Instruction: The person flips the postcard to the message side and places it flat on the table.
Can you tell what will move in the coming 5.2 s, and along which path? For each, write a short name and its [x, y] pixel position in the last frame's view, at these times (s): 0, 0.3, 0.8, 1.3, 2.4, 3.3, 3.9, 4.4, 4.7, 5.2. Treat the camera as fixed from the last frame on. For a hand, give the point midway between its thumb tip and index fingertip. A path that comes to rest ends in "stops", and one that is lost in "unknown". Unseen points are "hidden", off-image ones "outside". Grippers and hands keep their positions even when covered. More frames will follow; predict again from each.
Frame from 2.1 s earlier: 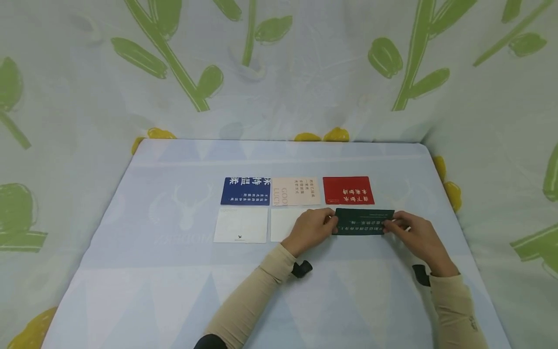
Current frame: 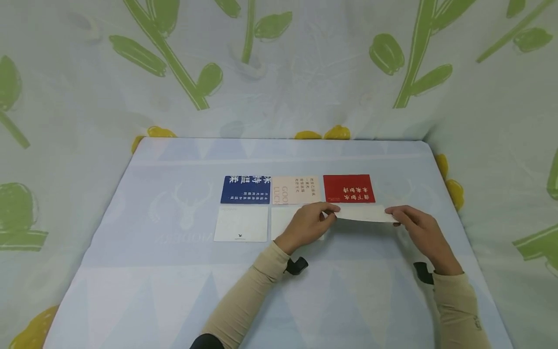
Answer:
green postcard with white back: [364, 213] [363, 215] [360, 215] [358, 217] [354, 221] stops
left hand: [336, 215] [334, 214] [337, 217] [335, 218] [332, 224] [326, 219] [292, 204] [259, 192] [242, 186] [231, 184]
right hand: [390, 213] [388, 214] [385, 215] [382, 218] [378, 226] [384, 213] [374, 197] [344, 197] [325, 197] [294, 194]

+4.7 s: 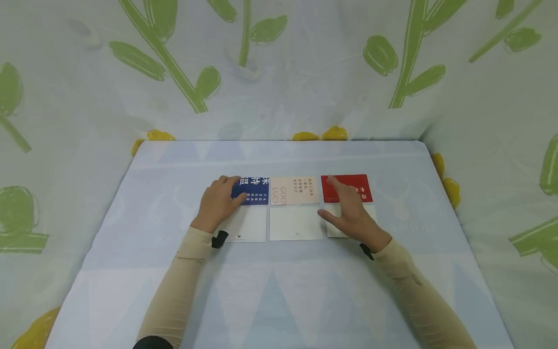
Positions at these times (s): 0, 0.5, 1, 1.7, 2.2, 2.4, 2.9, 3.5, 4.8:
left hand: [240, 187] [230, 185] [230, 187] [230, 188] [230, 188] [230, 188] [230, 187] [229, 186] [220, 180]
right hand: [322, 197] [292, 194] [267, 188] [257, 185] [256, 186] [257, 186] [256, 184] [263, 176] [266, 184]

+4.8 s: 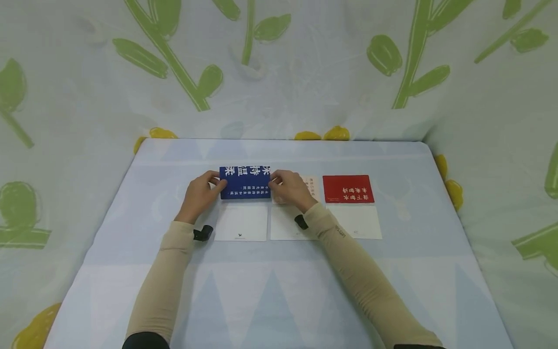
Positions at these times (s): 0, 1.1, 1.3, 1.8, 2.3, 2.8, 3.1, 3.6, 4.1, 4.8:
left hand: [221, 179] [220, 187] [221, 189] [222, 189] [221, 193] [224, 193] [225, 193] [224, 191] [222, 181] [225, 188]

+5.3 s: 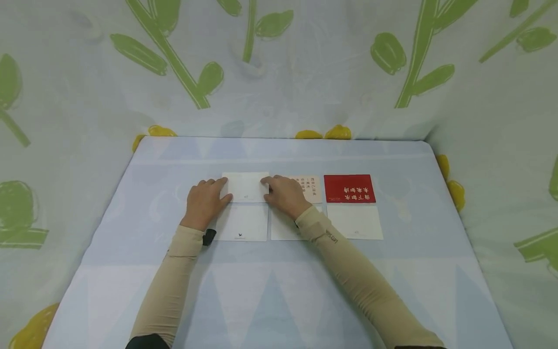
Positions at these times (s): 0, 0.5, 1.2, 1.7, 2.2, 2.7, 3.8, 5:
left hand: [225, 188] [224, 189] [226, 190] [225, 191] [225, 195] [225, 195] [267, 190] [279, 189]
right hand: [262, 190] [260, 189] [263, 190] [266, 189] [274, 188] [290, 189] [321, 195] [329, 190]

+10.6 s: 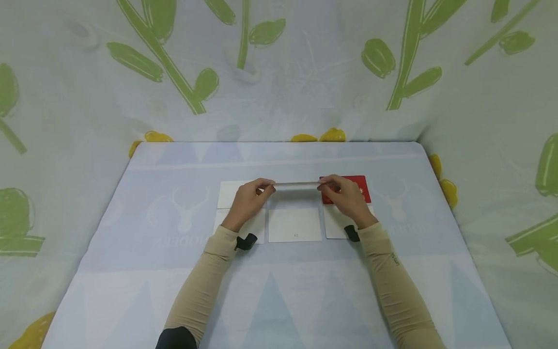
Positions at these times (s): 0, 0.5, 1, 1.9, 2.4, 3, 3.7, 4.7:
right hand: [318, 186] [321, 184] [319, 184] [316, 189] [314, 192] [312, 196] [317, 194] [338, 183]

